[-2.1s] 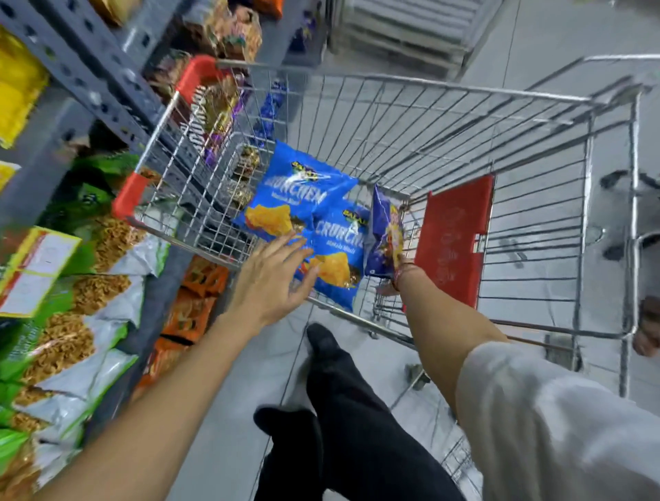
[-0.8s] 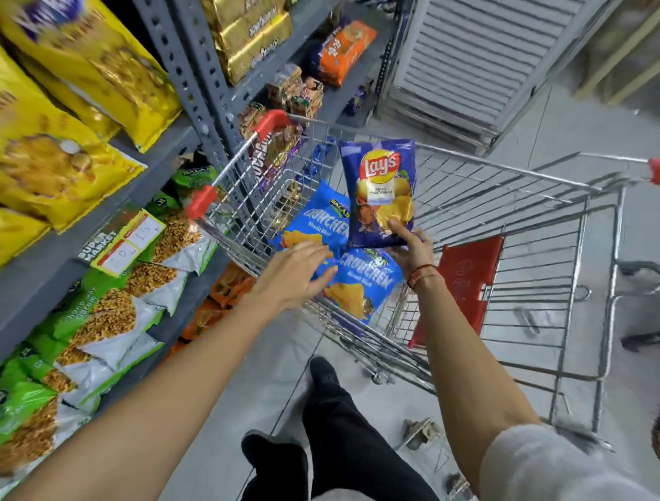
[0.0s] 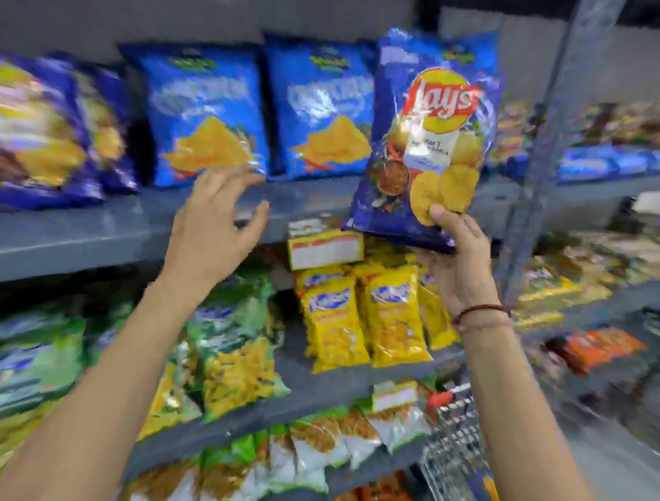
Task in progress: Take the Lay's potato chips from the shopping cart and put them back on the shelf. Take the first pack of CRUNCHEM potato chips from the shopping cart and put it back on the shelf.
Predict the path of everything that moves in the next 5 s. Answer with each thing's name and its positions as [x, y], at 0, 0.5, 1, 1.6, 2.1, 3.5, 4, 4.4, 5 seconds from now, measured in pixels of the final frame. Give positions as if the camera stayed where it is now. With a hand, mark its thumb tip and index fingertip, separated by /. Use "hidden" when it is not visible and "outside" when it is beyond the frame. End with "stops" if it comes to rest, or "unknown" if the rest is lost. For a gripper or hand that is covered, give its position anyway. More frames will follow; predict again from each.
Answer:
dark blue Lay's chips bag: [428, 150] [181, 89] [55, 145] stops
blue CRUNCHEM chips bag: outside outside outside outside outside outside [591, 443] [587, 265] [377, 132]
left hand: [265, 202]/[259, 183] [36, 239]/[32, 225] [32, 254]/[29, 240] [80, 231]/[85, 211] [439, 318]/[439, 305] [548, 497]/[517, 492] [594, 434]/[570, 420] [575, 283]/[566, 258] [383, 114]/[357, 112]
right hand: [422, 214]/[433, 215] [133, 172]/[143, 152] [29, 188]/[65, 187] [116, 172]/[141, 155] [496, 324]/[504, 316] outside [623, 467]/[635, 458] [647, 279]/[658, 265] [452, 74]/[450, 87]

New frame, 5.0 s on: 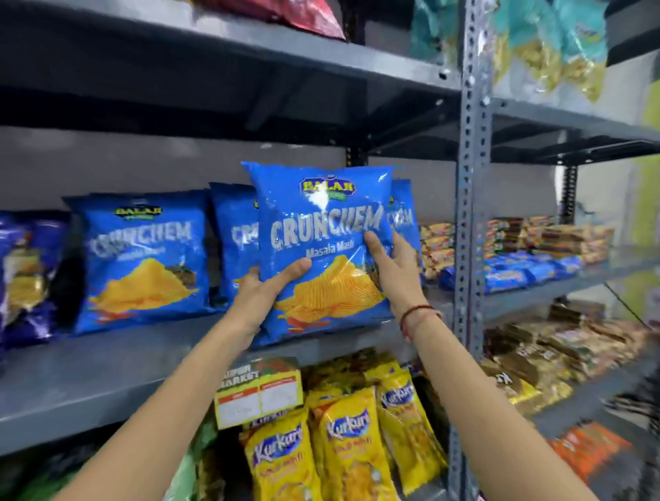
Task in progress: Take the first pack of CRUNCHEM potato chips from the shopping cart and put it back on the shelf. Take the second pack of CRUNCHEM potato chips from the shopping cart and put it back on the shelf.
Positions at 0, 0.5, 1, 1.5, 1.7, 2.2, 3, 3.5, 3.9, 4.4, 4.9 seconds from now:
blue CRUNCHEM chips bag: [324, 248] [278, 258] [301, 259] stops
blue CRUNCHEM chips bag: outside outside outside outside outside outside outside [574, 414] [328, 264] [136, 277] [126, 283]
left hand: [306, 259]/[286, 253] [268, 258]/[242, 267] [399, 368]/[391, 343] outside outside outside outside [548, 460]/[490, 393] [292, 325]/[273, 272] [119, 311]/[116, 288] [3, 301]/outside
right hand: [363, 224]/[370, 226] [316, 238]/[323, 244] [467, 358]/[469, 347] outside outside outside outside [592, 432]/[608, 420] [354, 271]/[373, 255] [145, 242]/[219, 235] [169, 249]/[236, 227]

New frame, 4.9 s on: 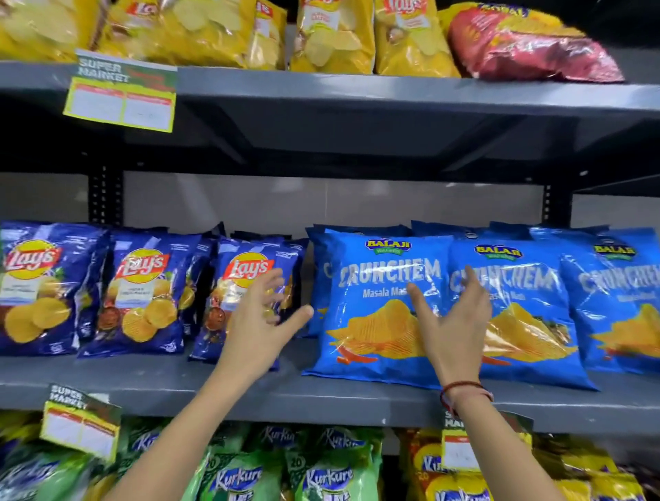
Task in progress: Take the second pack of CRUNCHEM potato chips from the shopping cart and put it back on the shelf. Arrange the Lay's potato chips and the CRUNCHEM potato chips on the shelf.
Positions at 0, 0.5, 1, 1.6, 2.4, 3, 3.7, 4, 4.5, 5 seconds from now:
dark blue Lay's chips bag: [245, 294] [249, 299] [242, 293] [239, 291] [231, 292] stops
blue CRUNCHEM chips bag: [513, 308] [513, 308] [513, 308] [513, 308] [513, 308] [513, 308] [513, 308] [513, 308] [489, 305] [483, 291]
blue CRUNCHEM chips bag: [383, 306] [383, 306] [383, 306] [383, 306] [383, 306] [375, 300] [360, 292] stops
left hand: [309, 308]/[284, 268] [227, 351]/[207, 305] [210, 355]/[200, 314] [209, 353]/[192, 321] [349, 292]/[308, 259] [363, 318]/[334, 297] [347, 316]/[317, 288] [350, 283]/[304, 253] [492, 301]/[424, 298] [503, 320]/[454, 298]
right hand: [411, 283]/[463, 269] [225, 331]/[269, 291] [237, 310]/[266, 286] [224, 308]/[253, 293] [417, 274]/[455, 267] [391, 289]/[397, 288] [376, 283]/[408, 277] [432, 269]/[467, 245] [529, 316]/[527, 325] [522, 307]/[528, 294]

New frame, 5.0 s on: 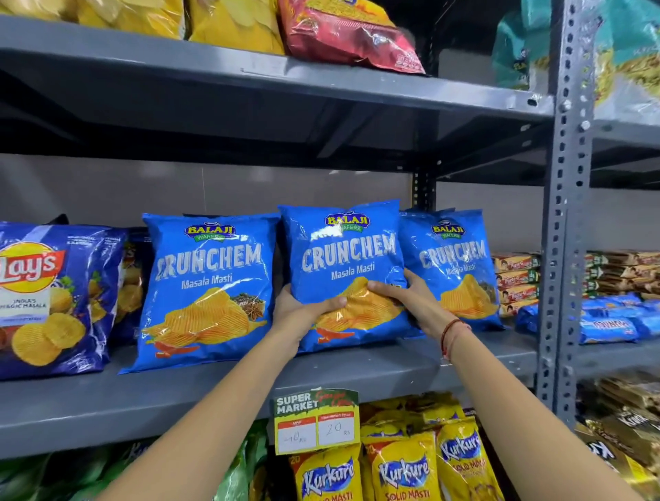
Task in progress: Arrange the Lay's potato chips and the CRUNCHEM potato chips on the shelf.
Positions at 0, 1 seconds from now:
left hand: [347, 300]/[313, 283] [351, 305]/[293, 278]
right hand: [366, 287]/[380, 274] [369, 285]/[399, 272]

